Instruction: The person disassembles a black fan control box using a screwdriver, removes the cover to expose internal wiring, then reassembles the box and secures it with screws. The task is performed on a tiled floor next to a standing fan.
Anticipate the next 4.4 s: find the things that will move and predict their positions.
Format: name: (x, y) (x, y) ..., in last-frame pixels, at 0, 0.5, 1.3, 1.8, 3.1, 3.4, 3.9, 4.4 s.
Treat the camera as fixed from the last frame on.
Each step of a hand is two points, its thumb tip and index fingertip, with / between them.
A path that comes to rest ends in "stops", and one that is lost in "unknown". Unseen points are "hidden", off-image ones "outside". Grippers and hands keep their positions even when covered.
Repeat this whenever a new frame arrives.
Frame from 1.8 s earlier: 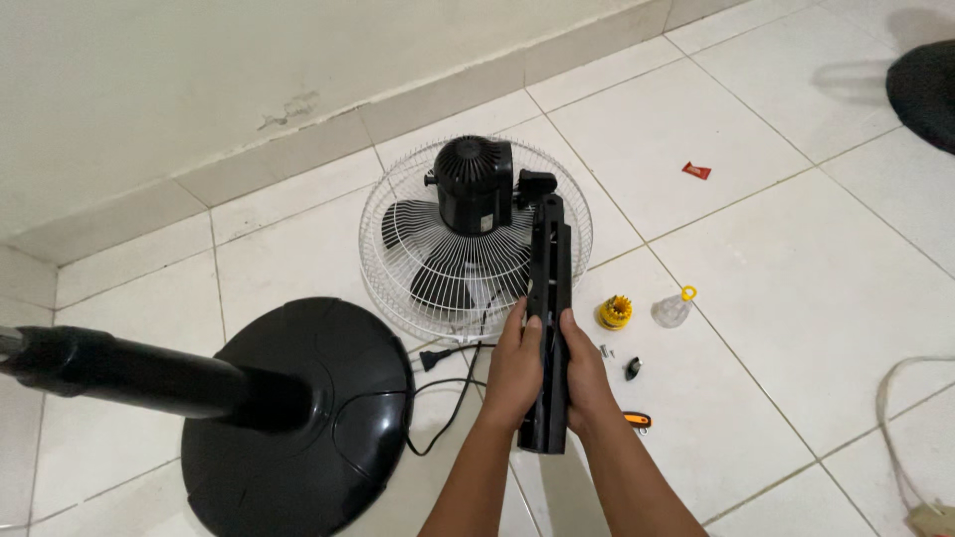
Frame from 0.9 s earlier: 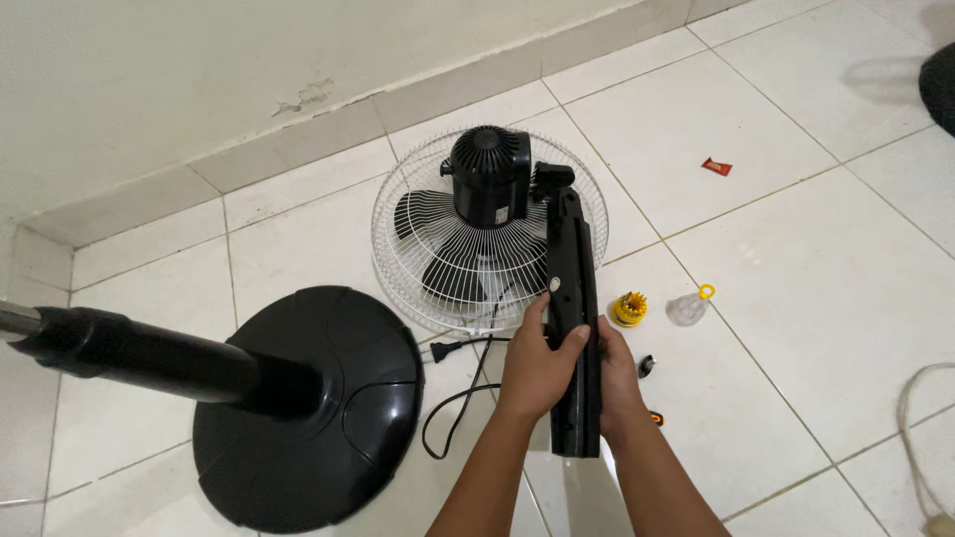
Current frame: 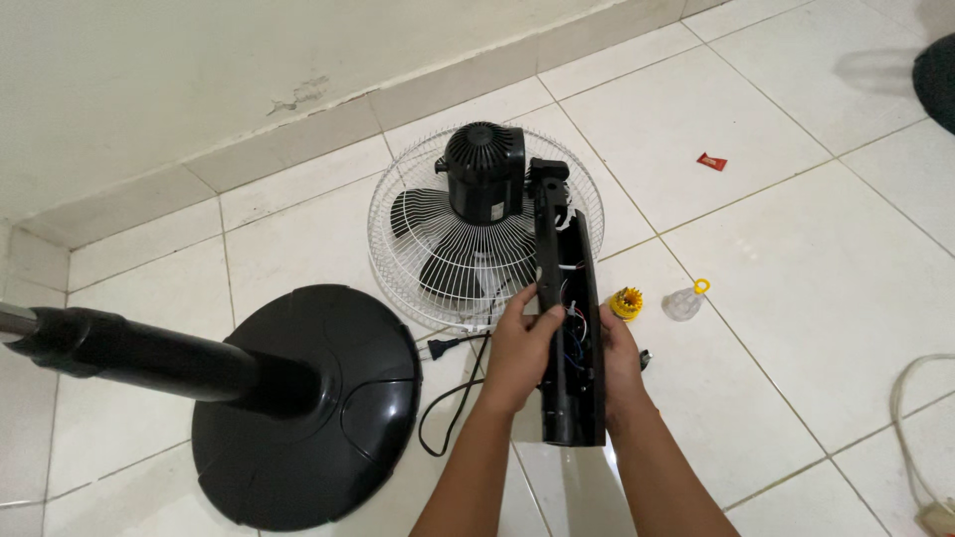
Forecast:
left hand: (558, 311)/(541, 287) (532, 302)/(542, 284) (536, 300)/(542, 284) (549, 296)/(545, 283) (549, 298)/(537, 284) (551, 299)/(540, 284) (552, 294)/(540, 283) (559, 304)/(539, 287)

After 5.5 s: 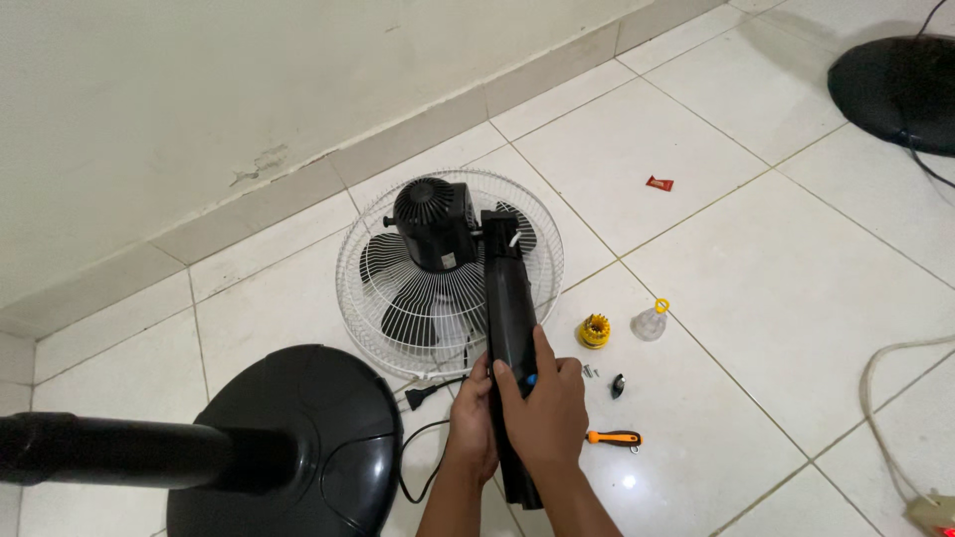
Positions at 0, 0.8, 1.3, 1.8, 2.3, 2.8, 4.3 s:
black fan control box housing: (503, 365) (498, 386) (500, 386) (506, 379) (516, 365) (497, 367) (498, 384)
black control box cover with colored buttons: (515, 365) (508, 386) (510, 389) (513, 385) (531, 368) (505, 370) hidden
fan head with black motor and white grille: (448, 268) (447, 271) (449, 269) (444, 282) (442, 284) (440, 282) (433, 285)
left hand: (485, 375)/(500, 345) (470, 370)/(510, 376) (474, 376)/(512, 378) (480, 365)/(512, 362) (506, 353)/(496, 336) (485, 352)/(508, 343) (513, 405)/(488, 353)
right hand: (500, 368)/(542, 330) (484, 403)/(519, 353) (487, 399)/(522, 350) (495, 382)/(527, 339) (536, 348)/(532, 328) (562, 352)/(540, 341) (473, 364)/(505, 341)

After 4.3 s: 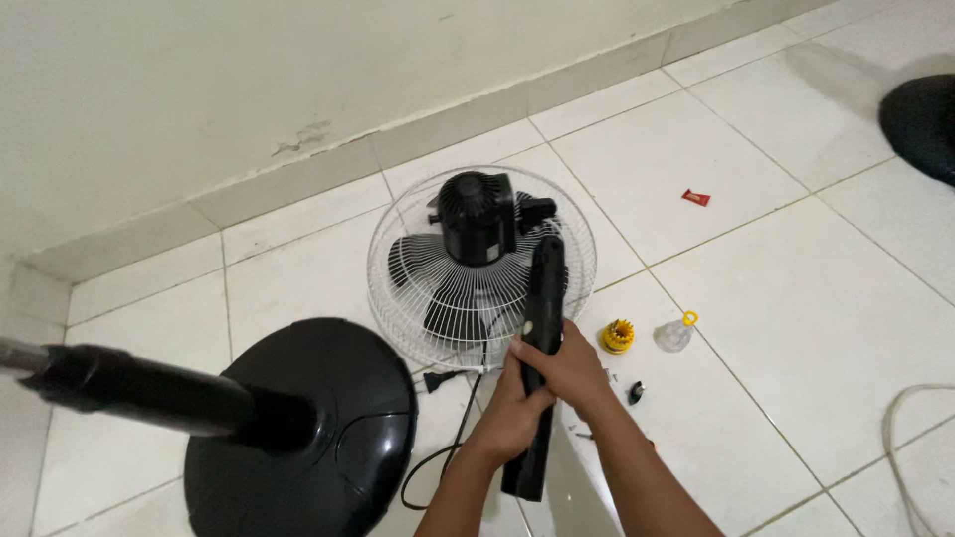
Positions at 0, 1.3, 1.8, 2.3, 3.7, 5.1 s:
black fan control box housing: (537, 367) (523, 435) (524, 440) (522, 417) (525, 423) (543, 410)
left hand: (553, 389)/(529, 337) (514, 368)/(511, 378) (512, 378)/(512, 393) (512, 383)/(522, 400) (511, 390)/(528, 396) (523, 370)/(543, 381)
right hand: (515, 345)/(545, 327) (542, 379)/(519, 391) (530, 359)/(524, 376) (529, 328)/(535, 355) (582, 389)/(589, 383) (539, 307)/(537, 298)

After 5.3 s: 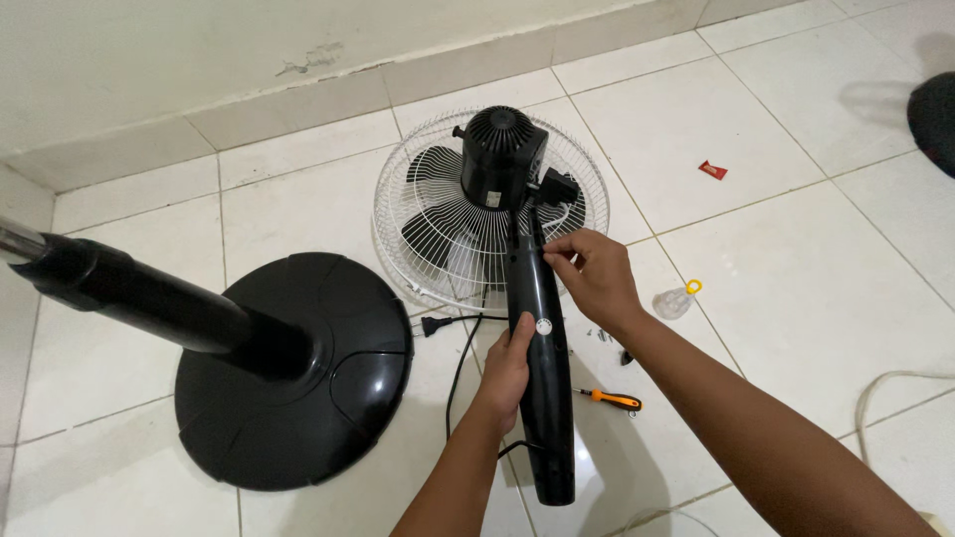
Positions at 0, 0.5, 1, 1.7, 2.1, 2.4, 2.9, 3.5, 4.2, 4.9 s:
black fan control box housing: (542, 358) (544, 359) (541, 361) (538, 372) (517, 363) (517, 370) (524, 368) (528, 370) stops
orange and black screwdriver: (609, 398) (609, 398) (609, 398) (609, 398) (609, 398) (594, 377) (598, 291) stops
small silver screw: (543, 252) (548, 254) (549, 260) (560, 282) (556, 282) (552, 281) (547, 280) (551, 282) (555, 284) (560, 284)
left hand: (526, 315)/(544, 331) (529, 316)/(542, 331) (528, 320)/(540, 336) (542, 342)/(541, 355) (509, 326)/(529, 346) (508, 332)/(533, 352) (519, 338)/(533, 346) (527, 342)/(536, 351) (529, 343)/(536, 350) (534, 340)/(544, 349)
right hand: (551, 256)/(550, 250) (581, 259)/(561, 249) (576, 269)/(562, 263) (562, 282)/(572, 277) (607, 409)/(611, 384) (602, 384)/(601, 377) (597, 298)/(587, 283) stops

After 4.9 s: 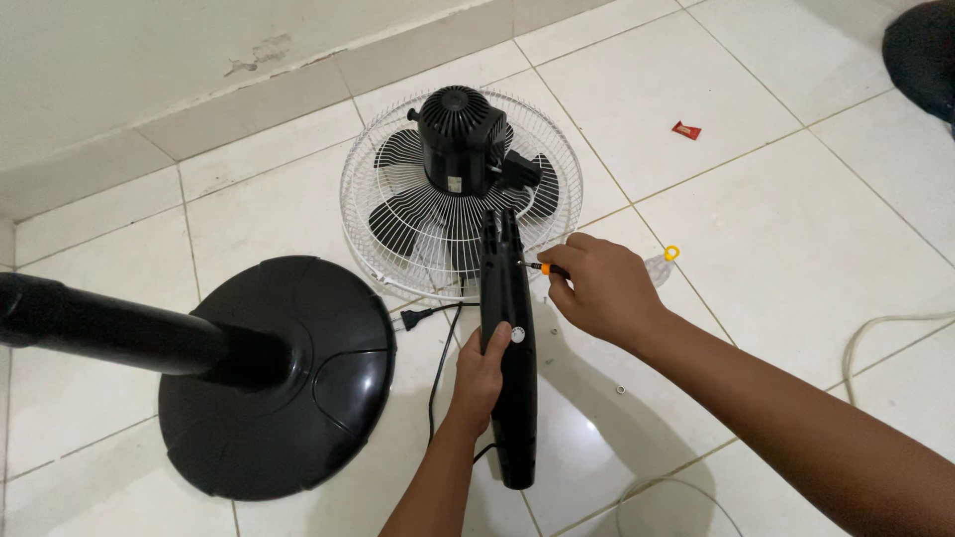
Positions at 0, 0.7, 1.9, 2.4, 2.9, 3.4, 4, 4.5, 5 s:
black fan control box housing: (509, 351) (510, 353) (511, 362) (514, 363) (511, 361) (513, 365) stops
orange and black screwdriver: (554, 270) (542, 269) (542, 254) (534, 263) (542, 254) (539, 254) (538, 263) (536, 277) (553, 260)
right hand: (555, 274)/(544, 263) (546, 275)/(538, 261) (534, 262)/(552, 247) (529, 256)/(559, 248) (528, 262)/(560, 248) (533, 261)/(548, 243) (525, 264)/(544, 249) (523, 274)/(558, 259) (545, 268)/(551, 251)

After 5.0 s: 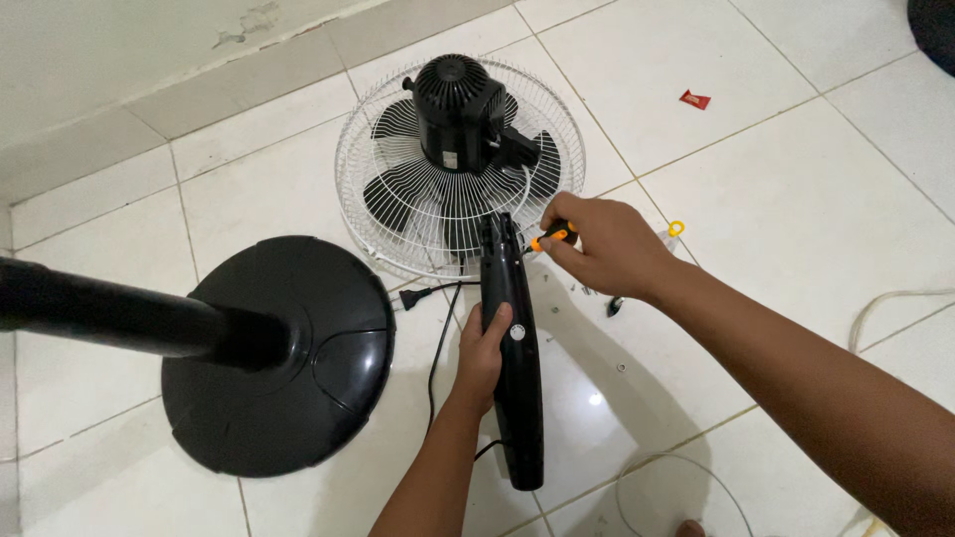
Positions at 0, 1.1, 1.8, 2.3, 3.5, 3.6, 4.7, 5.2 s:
orange and black screwdriver: (552, 237) (546, 251) (548, 254) (550, 251) (561, 257) (562, 247) (533, 265) (540, 262)
right hand: (545, 245)/(551, 227) (546, 262)/(548, 245) (547, 265)/(549, 250) (549, 261)/(553, 246) (560, 264)/(561, 248) (559, 253)/(566, 239) (547, 283)/(543, 275) (546, 279)/(544, 266)

